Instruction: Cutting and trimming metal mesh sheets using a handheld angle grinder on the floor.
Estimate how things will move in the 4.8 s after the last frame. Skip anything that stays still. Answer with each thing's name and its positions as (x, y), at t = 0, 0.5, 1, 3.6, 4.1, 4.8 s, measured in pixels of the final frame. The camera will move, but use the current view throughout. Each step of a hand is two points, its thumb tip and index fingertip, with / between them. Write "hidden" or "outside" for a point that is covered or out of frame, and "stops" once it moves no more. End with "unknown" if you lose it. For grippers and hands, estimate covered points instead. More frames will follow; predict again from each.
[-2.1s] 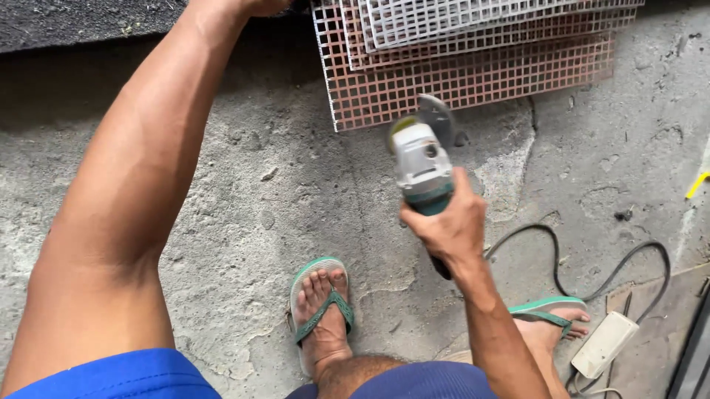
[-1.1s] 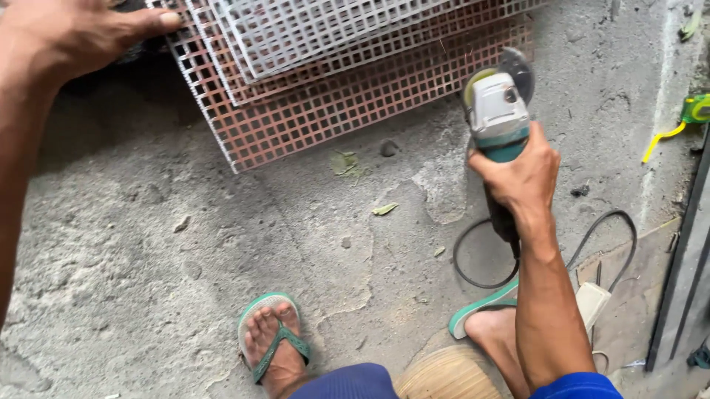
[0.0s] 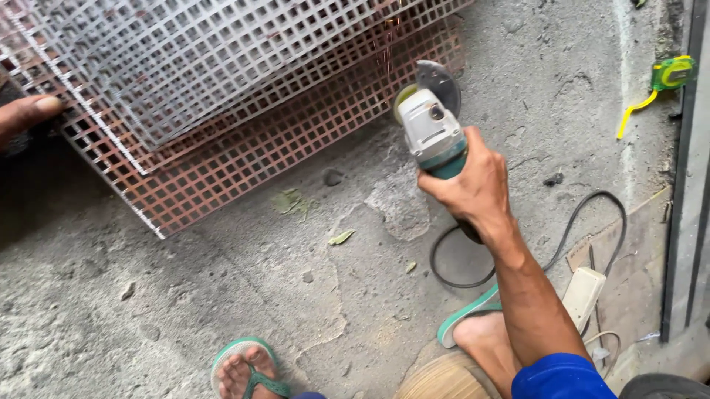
teal angle grinder: (440, 155) (535, 93) (505, 146) (510, 124) (546, 99) (382, 177)
right hand: (411, 172)/(449, 144) (500, 104)/(540, 87) (481, 159)/(513, 140) (473, 139)/(510, 119) (506, 112)/(548, 97) (364, 192)/(388, 159)

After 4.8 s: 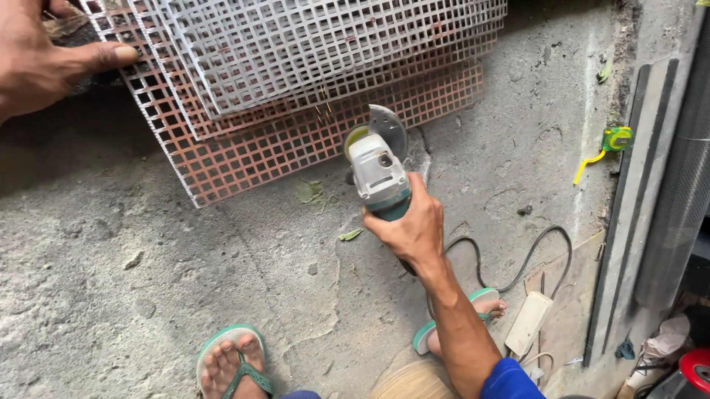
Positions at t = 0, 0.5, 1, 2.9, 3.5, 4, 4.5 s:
teal angle grinder: (387, 199) (500, 159) (528, 219) (499, 204) (501, 201) (503, 198) (518, 192)
left hand: (124, 51)/(80, 17) (65, 58)/(22, 6) (118, 25)/outside (239, 168)/(238, 154) (316, 261)/(324, 244) (298, 201)/(327, 174) (341, 171)/(378, 152)
right hand: (369, 212)/(393, 183) (469, 163)/(497, 149) (503, 208)/(505, 203) (488, 193)/(492, 211) unknown

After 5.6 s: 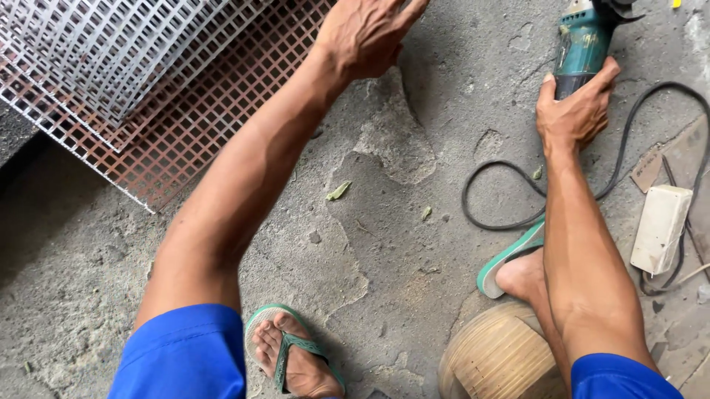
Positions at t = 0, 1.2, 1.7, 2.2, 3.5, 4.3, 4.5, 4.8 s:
teal angle grinder: (582, 47) (557, 34) stops
rust-red metal mesh sheet: (227, 100) (227, 100) (227, 100) (227, 100) hidden outside outside outside
silver mesh sheet with red patches: (183, 83) (183, 83) outside (262, 11) (244, 26) (257, 16) (256, 7) (257, 3)
right hand: (555, 78)/(608, 58) (385, 46)/(392, 25) outside (266, 57)/(272, 72) (321, 135)/(307, 137) outside outside outside

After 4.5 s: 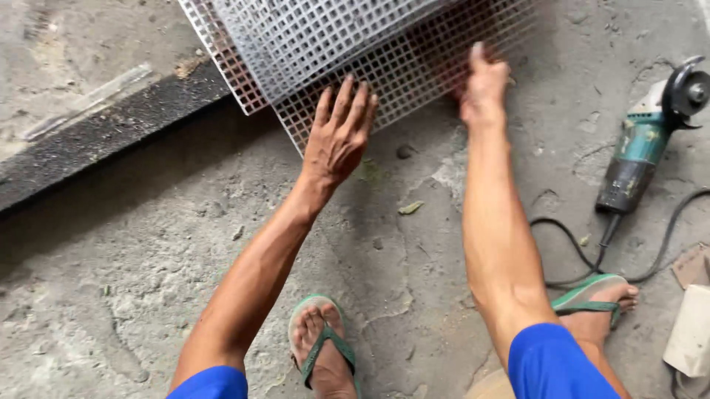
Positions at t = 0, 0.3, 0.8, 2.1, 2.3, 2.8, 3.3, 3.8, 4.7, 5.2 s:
teal angle grinder: (642, 144) (642, 144) (642, 144) (631, 164) (553, 213) (430, 250) (391, 252) (341, 245) (331, 239) (326, 238)
rust-red metal mesh sheet: (227, 67) (204, 137) stops
silver mesh sheet with red patches: (399, 75) (400, 73) (396, 61) (341, 130) stops
left hand: (355, 117)/(369, 89) (359, 119)/(367, 91) (354, 122)/(366, 91) (470, 284)/(463, 234) (505, 303)/(506, 269) (401, 350)/(410, 280) (405, 350)/(410, 299) (388, 316)/(371, 275) (375, 309)/(368, 269) (378, 302)/(367, 259)
right hand: (481, 38)/(479, 38) (484, 46)/(478, 54) (567, 121)/(574, 123) (640, 162)/(612, 172) (582, 236)/(546, 191) (456, 228)/(445, 214) (393, 248)/(393, 240) (334, 252)/(361, 235) (327, 250)/(353, 226) (325, 248)/(357, 222)

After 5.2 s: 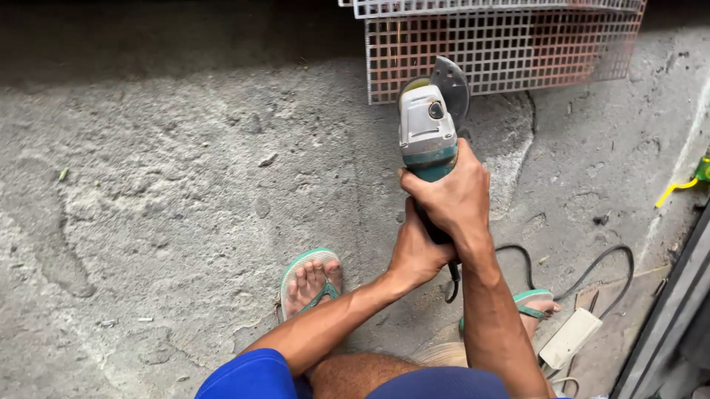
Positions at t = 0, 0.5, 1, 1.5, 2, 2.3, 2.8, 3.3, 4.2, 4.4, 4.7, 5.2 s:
teal angle grinder: (429, 161) (488, 161) (442, 163) (503, 150) (560, 151) (478, 151) (418, 148) (497, 134) (586, 147) (517, 151) (436, 150) (504, 138)
left hand: (469, 241)/(435, 197) (514, 247)/(477, 205) (508, 242)/(459, 195) (547, 229)/(497, 183) (562, 237)/(516, 198) (511, 235)/(454, 186) (470, 215)/(399, 175) (533, 206)/(468, 158) (581, 214)/(548, 156) (541, 221)/(485, 166) (520, 213)/(450, 166) (534, 207)/(476, 159)
right hand: (395, 172)/(436, 156) (447, 170)/(487, 161) (409, 179)/(443, 157) (467, 161)/(497, 149) (524, 157)/(546, 148) (448, 169)/(473, 148) (399, 170)/(424, 151) (477, 144)/(499, 136) (558, 143)/(573, 141) (497, 160)/(516, 147) (430, 172)/(451, 145) (487, 148)/(505, 140)

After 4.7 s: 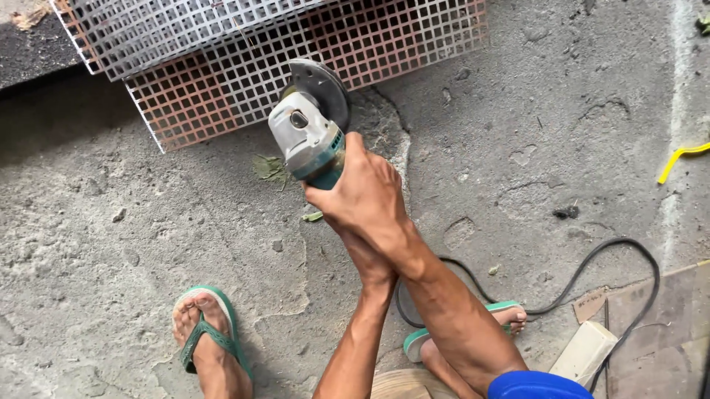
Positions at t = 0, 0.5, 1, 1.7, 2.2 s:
teal angle grinder: (319, 164) (420, 128) (541, 118) (626, 174) (631, 148)
left hand: (448, 214)/(368, 171) (475, 203)/(403, 157) (551, 199)/(503, 133) (560, 264)/(555, 255) (433, 85)/(472, 43)
right hand: (303, 190)/(339, 155) (391, 146)/(429, 128) (505, 121)/(533, 112) (635, 204)/(590, 162) (586, 168)/(663, 144)

